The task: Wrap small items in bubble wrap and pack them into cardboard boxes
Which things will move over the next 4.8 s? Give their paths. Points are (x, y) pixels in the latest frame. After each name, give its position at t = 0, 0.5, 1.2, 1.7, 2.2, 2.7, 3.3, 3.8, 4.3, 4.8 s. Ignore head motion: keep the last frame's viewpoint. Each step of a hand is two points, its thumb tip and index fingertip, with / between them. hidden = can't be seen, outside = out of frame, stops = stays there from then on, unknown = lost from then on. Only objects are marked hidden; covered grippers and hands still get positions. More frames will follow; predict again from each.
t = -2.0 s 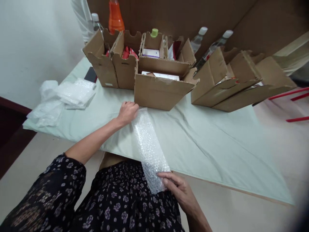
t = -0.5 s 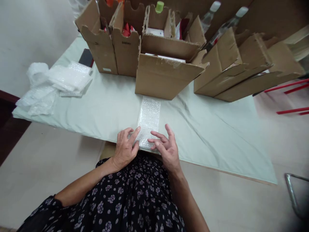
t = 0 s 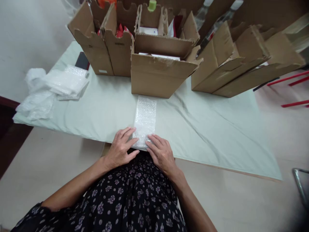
bubble wrap sheet: (145, 123) (146, 122) (150, 122) (149, 127) (147, 139) (153, 138) (214, 29) (198, 52) (196, 54) (190, 62)
left hand: (137, 148)/(139, 139) (135, 135)/(137, 133) (139, 129)/(140, 126) (141, 132)/(142, 125) (147, 135)/(147, 129) (151, 144)/(157, 138) (148, 122)/(149, 119) (147, 123)/(150, 120) stops
right hand: (148, 148)/(144, 143) (151, 137)/(149, 134) (152, 137)/(150, 130) (149, 133)/(147, 129) (159, 133)/(152, 130) (156, 136)/(157, 136) (227, 25)/(232, 23) (209, 39)/(213, 35) (206, 41)/(208, 37) (192, 57)/(192, 55)

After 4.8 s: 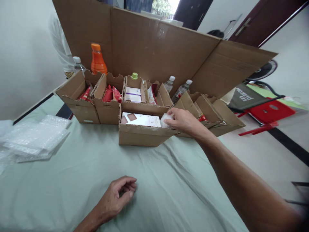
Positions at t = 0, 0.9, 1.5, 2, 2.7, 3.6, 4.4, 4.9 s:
cardboard box with white carton: (144, 128) (144, 128) (146, 128) (136, 143) (178, 172) (195, 139) (181, 114) (183, 114)
left hand: (133, 192)/(137, 183) (134, 191)/(136, 184) (132, 136)/(122, 121) (120, 157)/(111, 142) (142, 176)/(137, 150) (176, 154)/(170, 139) (163, 132)/(163, 123) (161, 129)/(161, 125)
right hand: (168, 120)/(167, 116) (165, 123)/(164, 121) (160, 139)/(161, 130) (160, 161)/(164, 142) (186, 190)/(187, 172) (185, 162)/(187, 160) (178, 133)/(177, 137) (202, 125)/(200, 122)

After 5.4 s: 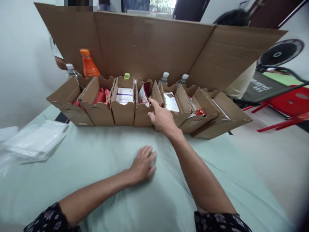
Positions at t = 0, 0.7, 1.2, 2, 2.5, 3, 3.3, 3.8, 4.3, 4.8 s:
cardboard box with red-and-white snack bags: (146, 103) (168, 198) (153, 190) (146, 127) (142, 130) stops
bubble wrap sheet: hidden hidden hidden (30, 138) (28, 137) (40, 144) (105, 191) (116, 223) (126, 225) (124, 200)
left hand: (153, 167)/(156, 152) (118, 174)/(119, 154) (112, 179)/(117, 159) (115, 120)/(122, 116) (65, 148)/(60, 136) (55, 153)/(62, 146) (97, 185)/(102, 188) (111, 175)/(121, 181) (112, 190)/(113, 175) (123, 185)/(119, 185)
right hand: (151, 113)/(150, 102) outside/(239, 226) (175, 218)/(173, 193) (156, 140)/(163, 129) (153, 160)/(160, 149) (149, 163)/(151, 157) (123, 196)/(130, 169) (127, 214)/(132, 182) (134, 210)/(136, 212) (125, 193)/(126, 184)

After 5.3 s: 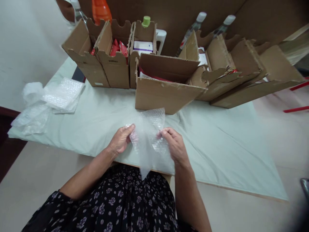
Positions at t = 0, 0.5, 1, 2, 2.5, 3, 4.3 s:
bubble wrap sheet: (149, 139) (151, 142) (149, 132) (152, 133) (149, 132) (151, 133) (150, 143)
left hand: (138, 125)/(134, 133) (136, 145)/(136, 149) (130, 155)/(133, 161) (151, 135)/(153, 123) (129, 143)/(129, 128) (127, 143)/(133, 137) (126, 129)/(126, 130)
right hand: (162, 131)/(159, 136) (171, 127)/(174, 120) (169, 121)/(169, 114) (160, 131)/(165, 119) (180, 154)/(179, 142) (174, 154)/(169, 151) (168, 147)/(168, 143)

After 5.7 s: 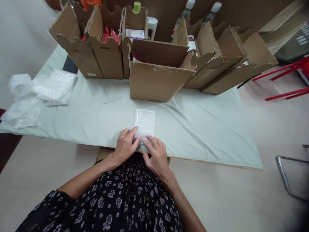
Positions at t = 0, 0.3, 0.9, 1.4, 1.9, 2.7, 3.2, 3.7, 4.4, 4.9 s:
cardboard box with red-and-white snack bags: (157, 73) (157, 73) (157, 73) (157, 73) (157, 73) (157, 73) (157, 73) (164, 68) (164, 68) (162, 70)
bubble wrap sheet: (144, 127) (144, 127) (148, 126) (146, 128) (146, 140) (153, 127) (154, 98) (155, 66) stops
left hand: (137, 137)/(139, 126) (138, 144)/(141, 137) (139, 129)/(140, 127) (144, 135)/(143, 131) (147, 141)/(147, 137) (144, 134)/(154, 130) (148, 68)/(154, 48) (151, 70)/(153, 69) (151, 68)/(152, 66) (134, 82)/(125, 61)
right hand: (145, 150)/(141, 141) (147, 147)/(141, 139) (149, 139)/(147, 135) (149, 136)/(147, 133) (149, 136)/(147, 131) (157, 125)/(154, 127) unknown

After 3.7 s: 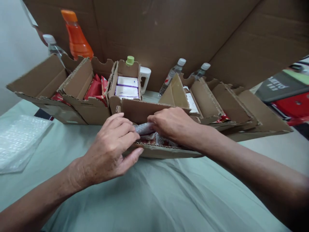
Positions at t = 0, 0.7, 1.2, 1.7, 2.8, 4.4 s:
cardboard box with red-and-white snack bags: (157, 132) (156, 133) (154, 138) (157, 156) (148, 189) (160, 106)
bubble wrap sheet: (144, 129) (142, 125) (143, 139) stops
left hand: (138, 145)/(142, 143) (139, 143)/(140, 137) (114, 153)/(104, 125) (131, 187)/(121, 155) outside/(104, 188) (177, 145)/(163, 124)
right hand: (150, 124)/(156, 127) (158, 124)/(158, 127) (242, 153)/(230, 150) (177, 189)/(176, 170) (182, 213)/(177, 173) unknown

